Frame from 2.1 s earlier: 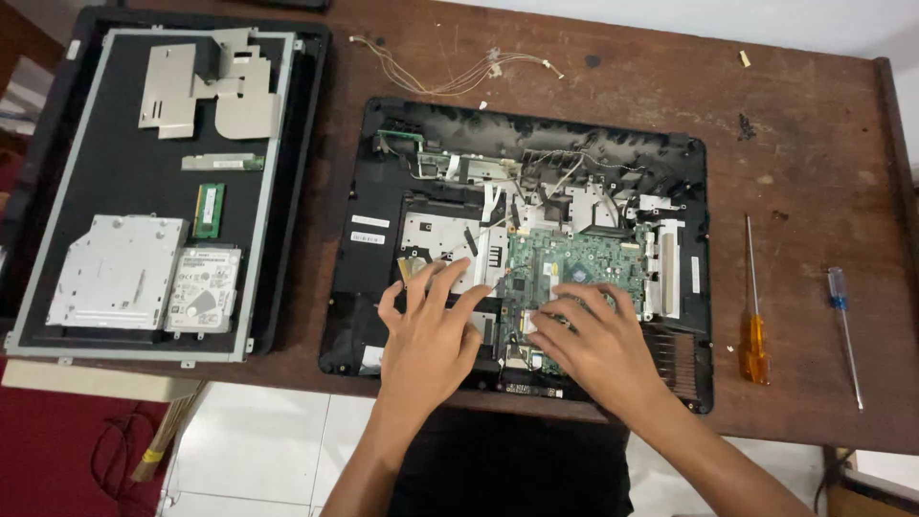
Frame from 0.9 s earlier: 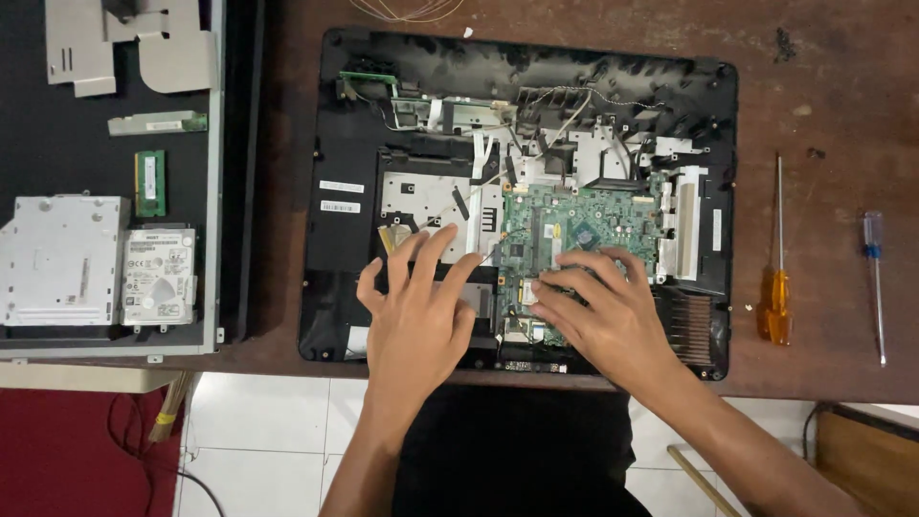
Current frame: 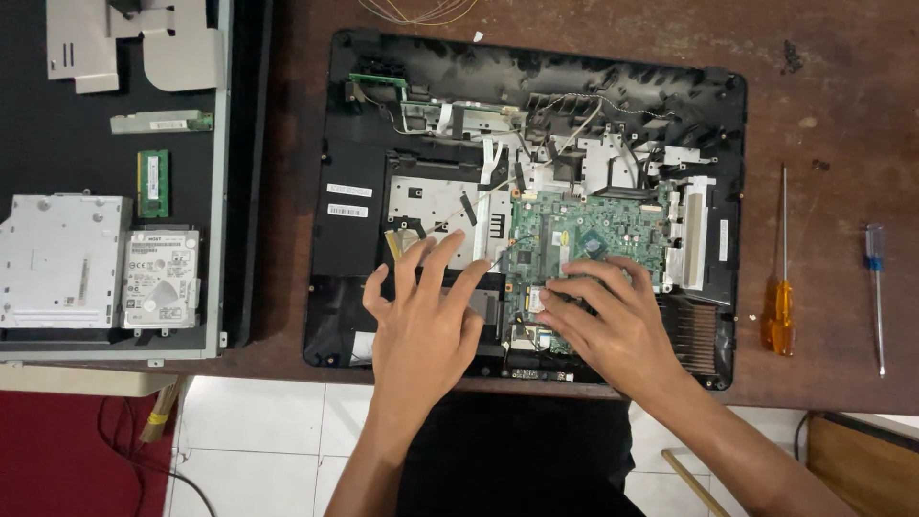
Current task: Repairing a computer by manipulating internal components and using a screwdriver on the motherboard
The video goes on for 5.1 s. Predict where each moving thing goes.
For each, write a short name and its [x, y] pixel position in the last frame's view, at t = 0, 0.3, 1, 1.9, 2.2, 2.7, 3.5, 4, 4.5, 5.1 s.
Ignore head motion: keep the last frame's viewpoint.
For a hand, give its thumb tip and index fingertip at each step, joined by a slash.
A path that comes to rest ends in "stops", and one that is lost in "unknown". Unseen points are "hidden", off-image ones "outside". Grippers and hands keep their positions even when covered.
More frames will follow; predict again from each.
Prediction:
right hand: [542, 309]/[541, 304] [541, 309]/[541, 305] [540, 311]/[538, 305] [535, 318]/[538, 308] [535, 318]/[537, 304] [561, 353]/[541, 316] [538, 363]/[529, 323] [531, 362]/[525, 322] [532, 361]/[533, 315] [534, 359]/[532, 318]

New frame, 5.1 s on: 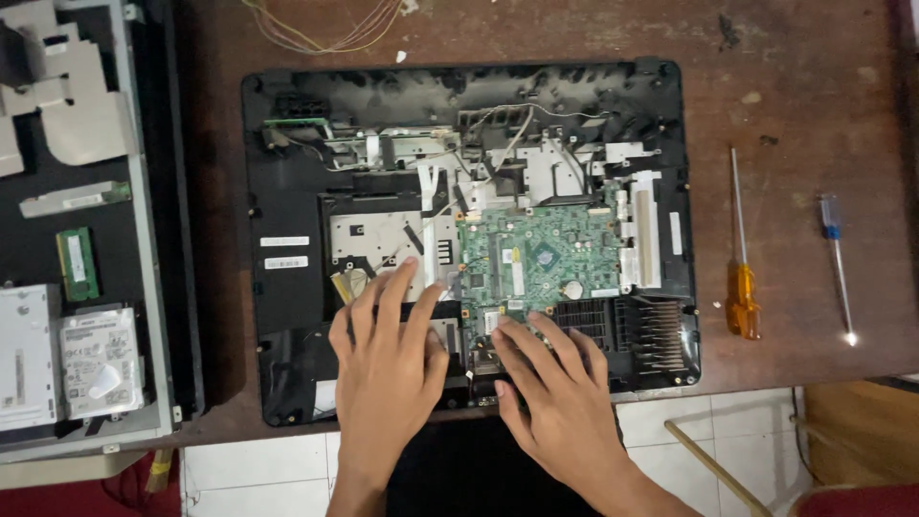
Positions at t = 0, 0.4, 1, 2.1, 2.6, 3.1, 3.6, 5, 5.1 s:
orange-handled screwdriver: [742, 264] [742, 264] [742, 264] [742, 264] [742, 264] [742, 264] [742, 264] [699, 438] [666, 428]
left hand: [426, 335]/[439, 293] [444, 330]/[441, 296] [443, 332]/[437, 296] [443, 328]/[439, 294] [561, 386]/[551, 364] [637, 473]/[643, 480] [541, 480]/[546, 482] [475, 401]/[449, 369] [475, 406]/[449, 371]
right hand: [499, 379]/[494, 335] [551, 381]/[546, 344] [799, 180]/[811, 171] [787, 144]/[781, 156] [709, 323]/[687, 325] [653, 472]/[632, 474] [632, 455]/[592, 434] [750, 468]/[796, 411] [722, 447]/[755, 398]

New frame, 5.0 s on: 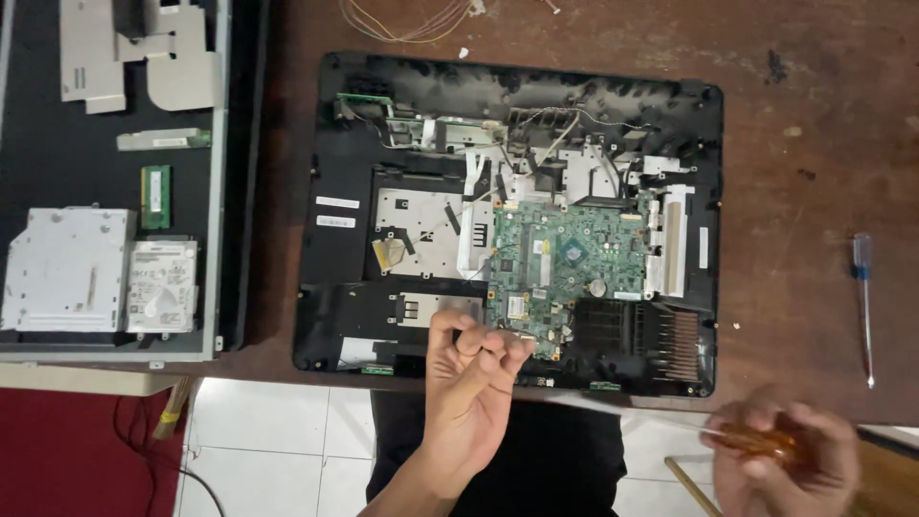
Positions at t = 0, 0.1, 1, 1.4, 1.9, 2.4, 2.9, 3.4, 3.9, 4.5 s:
orange-handled screwdriver: [696, 428] [666, 418] [664, 388] [661, 387] [657, 383] [651, 382] [645, 376] [759, 321] [721, 227] [642, 188]
tiny dark screw: hidden hidden [496, 367] [494, 364] [488, 353] [486, 354] [486, 352] [557, 302] [534, 272] [518, 283]
left hand: [491, 356]/[469, 326] [490, 360]/[469, 329] [491, 367]/[466, 341] [488, 366]/[463, 335] [489, 354]/[459, 328] [486, 357]/[455, 337] [507, 363]/[457, 333] [548, 355]/[519, 314] [543, 348]/[515, 311] [540, 345]/[512, 311]
right hand: [743, 466]/[795, 414] [718, 445]/[757, 402] [720, 402]/[743, 364] [718, 402]/[740, 371] [712, 400]/[729, 379] [700, 408]/[740, 371] [699, 397]/[732, 363] [833, 332]/[901, 304] [800, 205]/[779, 203] [687, 162]/[755, 57]

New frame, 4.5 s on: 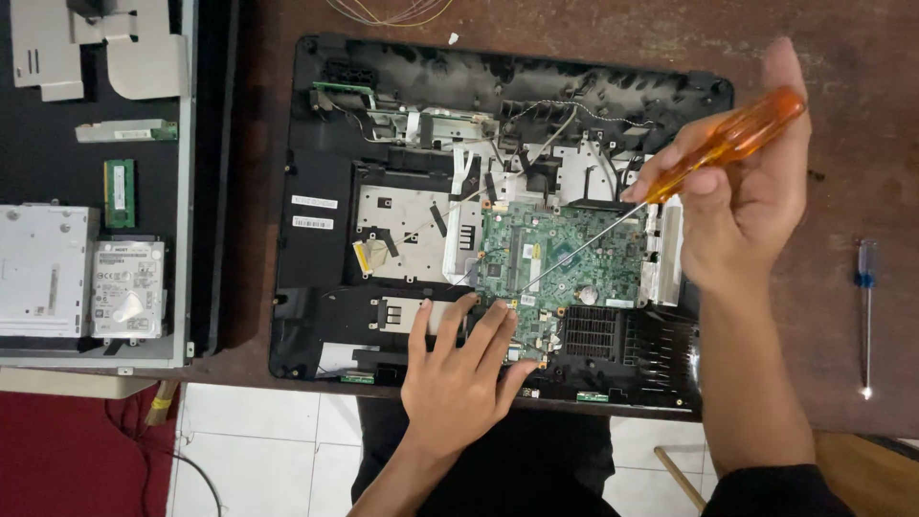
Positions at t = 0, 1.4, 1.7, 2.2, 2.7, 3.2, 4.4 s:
orange-handled screwdriver: [653, 198] [625, 220] [624, 224] [626, 270] [601, 347] [574, 390] [725, 374]
right hand: [705, 174]/[786, 59] [664, 205]/[718, 101] [662, 212]/[703, 113] [646, 283]/[692, 184] [584, 371]/[599, 318] [539, 416]/[542, 362] [791, 398]/[878, 384]

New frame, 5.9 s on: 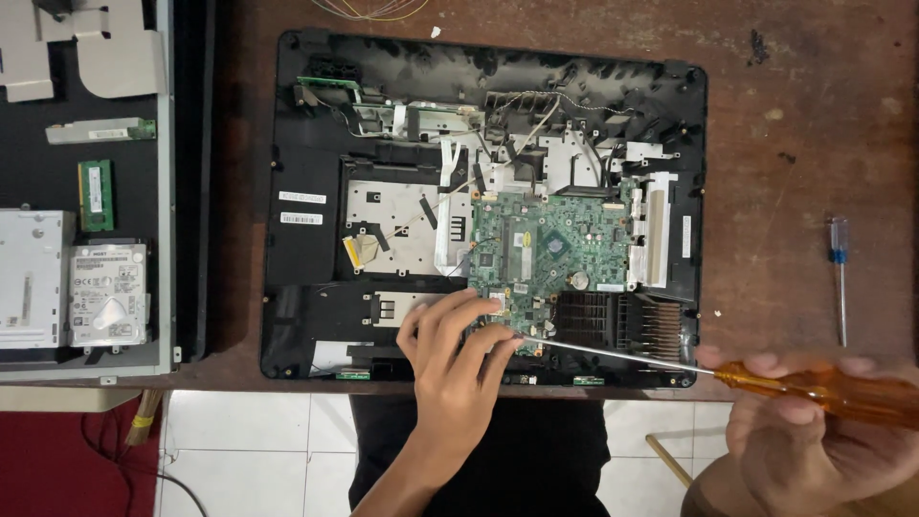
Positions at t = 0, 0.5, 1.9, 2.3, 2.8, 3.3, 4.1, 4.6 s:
orange-handled screwdriver: [718, 373] [711, 374] [700, 342] [717, 284] [647, 260] stops
tiny dark screw: [517, 336] [518, 336] [547, 326] [529, 277] [510, 289] [504, 288] hidden hidden
left hand: [516, 331]/[509, 338] [516, 329]/[514, 339] [544, 342]/[505, 318] [547, 341]/[507, 313] [542, 329]/[506, 315] [544, 336]/[505, 315] [547, 341]/[512, 310] [537, 332]/[506, 312]
right hand: [799, 387]/[858, 368] [763, 375]/[838, 362] [747, 351]/[837, 341] [781, 288]/[918, 270] [689, 264]/[742, 184] [690, 261]/[746, 185] [692, 261]/[747, 182] [684, 266]/[737, 190]

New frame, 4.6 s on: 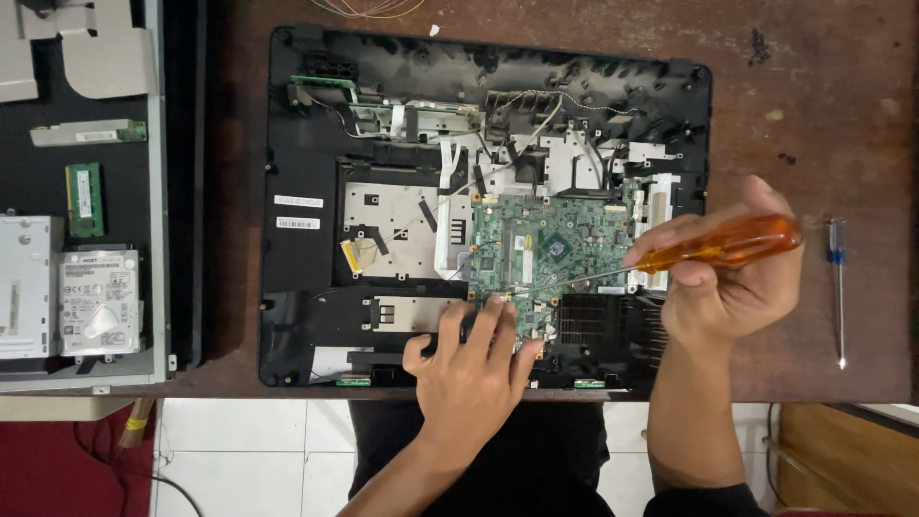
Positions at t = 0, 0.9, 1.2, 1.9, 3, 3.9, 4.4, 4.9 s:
orange-handled screwdriver: [649, 263] [637, 268] [602, 318] [576, 307] [586, 304] [577, 310] stops
right hand: [691, 268]/[746, 191] [674, 278]/[735, 198] [587, 347]/[643, 289] [564, 346]/[612, 283] [602, 322]/[625, 264] [546, 336]/[586, 278] [548, 339]/[585, 294] [543, 332]/[581, 295]

